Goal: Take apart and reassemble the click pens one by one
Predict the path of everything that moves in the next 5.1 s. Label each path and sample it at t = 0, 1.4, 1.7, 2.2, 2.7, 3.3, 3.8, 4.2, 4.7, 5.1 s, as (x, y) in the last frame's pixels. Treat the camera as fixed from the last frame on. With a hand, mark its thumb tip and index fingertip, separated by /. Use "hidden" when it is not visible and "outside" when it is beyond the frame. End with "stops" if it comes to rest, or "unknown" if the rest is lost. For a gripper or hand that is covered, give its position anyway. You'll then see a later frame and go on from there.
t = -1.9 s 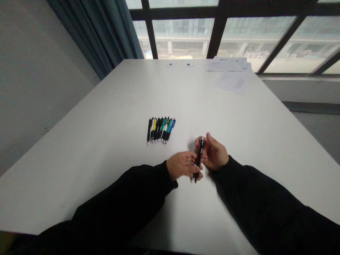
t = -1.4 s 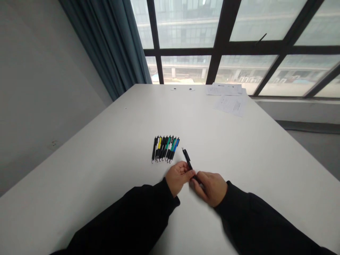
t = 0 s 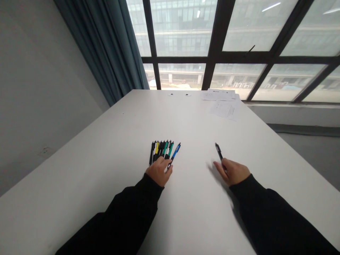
blue click pen: (173, 157) (194, 167) (195, 166) (196, 168) (196, 168) (197, 169) (196, 174) (203, 198) (180, 185) (177, 196)
left hand: (170, 165)/(171, 161) (181, 169)/(176, 164) (180, 166)/(176, 164) (180, 165)/(177, 167) (178, 165)/(178, 170) (179, 164)/(176, 177) (178, 165)/(174, 185) (198, 214)/(197, 212) (198, 191)/(190, 184) (196, 193)/(191, 200)
right hand: (215, 163)/(224, 170) (213, 171)/(210, 173) (215, 169)/(212, 171) (216, 169)/(215, 176) (215, 169)/(217, 180) (216, 168)/(218, 182) (215, 171)/(222, 187) (214, 170)/(218, 189) (201, 184)/(204, 202) (197, 187)/(202, 203)

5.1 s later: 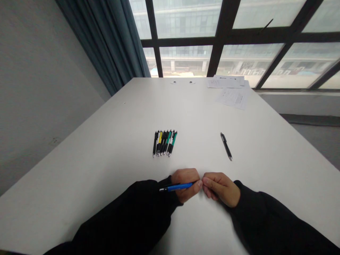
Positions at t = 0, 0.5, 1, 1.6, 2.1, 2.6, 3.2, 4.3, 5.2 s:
blue click pen: (182, 186) (184, 181) (183, 178) (183, 178) (182, 173) (181, 173) (176, 167) (179, 166) (173, 162)
left hand: (201, 183)/(195, 190) (202, 180)/(198, 184) (199, 177)/(199, 182) (202, 180)/(201, 184) (202, 176)/(203, 180) (201, 173)/(203, 179) (196, 166)/(196, 170) (198, 168)/(201, 169) (191, 161)/(192, 166)
right hand: (203, 178)/(207, 193) (205, 174)/(205, 186) (204, 176)/(204, 178) (202, 184)/(204, 181) (204, 176)/(204, 177) (204, 181)/(208, 183) (208, 175)/(209, 176) (208, 175)/(203, 171) (209, 174)/(207, 170)

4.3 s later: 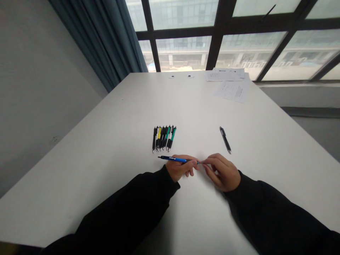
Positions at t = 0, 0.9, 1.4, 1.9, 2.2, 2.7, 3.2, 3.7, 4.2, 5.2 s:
blue click pen: (178, 160) (173, 156) (173, 156) (176, 157) (176, 158) (176, 157) (166, 153) (167, 153) (181, 165) (198, 168)
thin ink refill: hidden (197, 159) (197, 160) (199, 163) (199, 163) (201, 163) (207, 162) (202, 167) (202, 166) (202, 163)
left hand: (197, 161)/(200, 162) (190, 155)/(192, 159) (190, 155)/(192, 159) (193, 159)/(197, 162) (194, 160)/(197, 162) (193, 158)/(196, 161) (181, 149)/(185, 153) (181, 151)/(186, 155) (198, 166)/(203, 166) (187, 169)/(187, 166)
right hand: (208, 168)/(202, 164) (208, 167)/(206, 163) (208, 166)/(206, 165) (208, 169)/(205, 163) (209, 168)/(205, 165) (209, 168)/(207, 167) (221, 168)/(222, 170) (217, 169)/(216, 170) (211, 177)/(208, 164) (216, 171)/(214, 169)

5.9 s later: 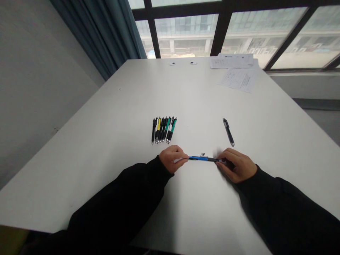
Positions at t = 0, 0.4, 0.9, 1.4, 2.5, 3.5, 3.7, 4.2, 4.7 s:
blue click pen: (201, 159) (201, 158) (201, 159) (200, 168) (194, 188) (194, 193) (194, 193) (196, 194) (199, 194)
thin ink refill: hidden hidden hidden (204, 156) (207, 157) (216, 168) (218, 164) stops
left hand: (187, 158)/(189, 158) (186, 159)/(189, 158) (184, 155)/(185, 154) (190, 165)/(193, 164) (194, 198)/(197, 187) (197, 201)/(200, 191) (197, 201)/(200, 191) (199, 201)/(201, 190) (203, 201)/(203, 190)
right hand: (220, 163)/(219, 161) (220, 164)/(219, 161) (220, 165)/(219, 161) (218, 166)/(218, 166) (216, 164)/(218, 165) (225, 157)/(227, 162) (227, 155)/(228, 160) (224, 156)/(226, 159) (222, 153)/(223, 157)

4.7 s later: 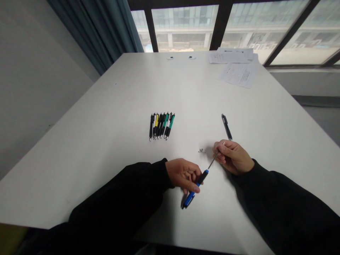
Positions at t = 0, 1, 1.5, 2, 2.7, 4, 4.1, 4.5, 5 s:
blue click pen: (195, 188) (196, 182) (197, 180) (196, 179) (192, 158) (189, 152) stops
thin ink refill: (214, 160) (210, 162) (210, 160) (210, 161) hidden (197, 141) (196, 140) (197, 145) (201, 151)
left hand: (200, 196)/(200, 185) (202, 185)/(202, 177) (203, 183)/(202, 174) (202, 186)/(200, 175) (195, 163)/(197, 157) (190, 156)/(190, 155) (191, 156)/(190, 154) (188, 156)/(191, 154) (187, 155)/(192, 151)
right hand: (219, 147)/(221, 152) (211, 160)/(212, 163) (211, 158)/(212, 161) (209, 162)/(211, 164) (203, 164)/(202, 147) (207, 153)/(207, 151) (207, 153)/(208, 153) (213, 157)/(212, 159) (212, 148)/(228, 159)

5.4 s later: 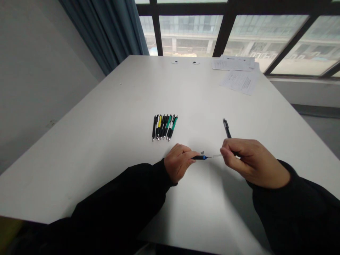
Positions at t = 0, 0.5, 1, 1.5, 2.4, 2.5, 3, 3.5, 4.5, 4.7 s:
blue click pen: (195, 158) (196, 157) (195, 156) (195, 157) (197, 166) (197, 166) (201, 170) stops
silver pen tip cone: (202, 152) (202, 152) (204, 153) (206, 153) (211, 156) (211, 156) hidden hidden hidden hidden
left hand: (194, 159)/(200, 155) (194, 160)/(200, 155) (195, 159)/(199, 155) (196, 162)/(200, 158) (198, 170)/(202, 168) (199, 170)/(203, 168) (202, 174)/(203, 173) stops
right hand: (221, 152)/(232, 164) (217, 157)/(220, 162) (212, 161)/(206, 147) (210, 156)/(207, 156) (213, 157)/(209, 157) (213, 159)/(208, 158) (209, 162)/(223, 172) (210, 160)/(217, 167) (207, 163)/(221, 171) (208, 166)/(218, 169)

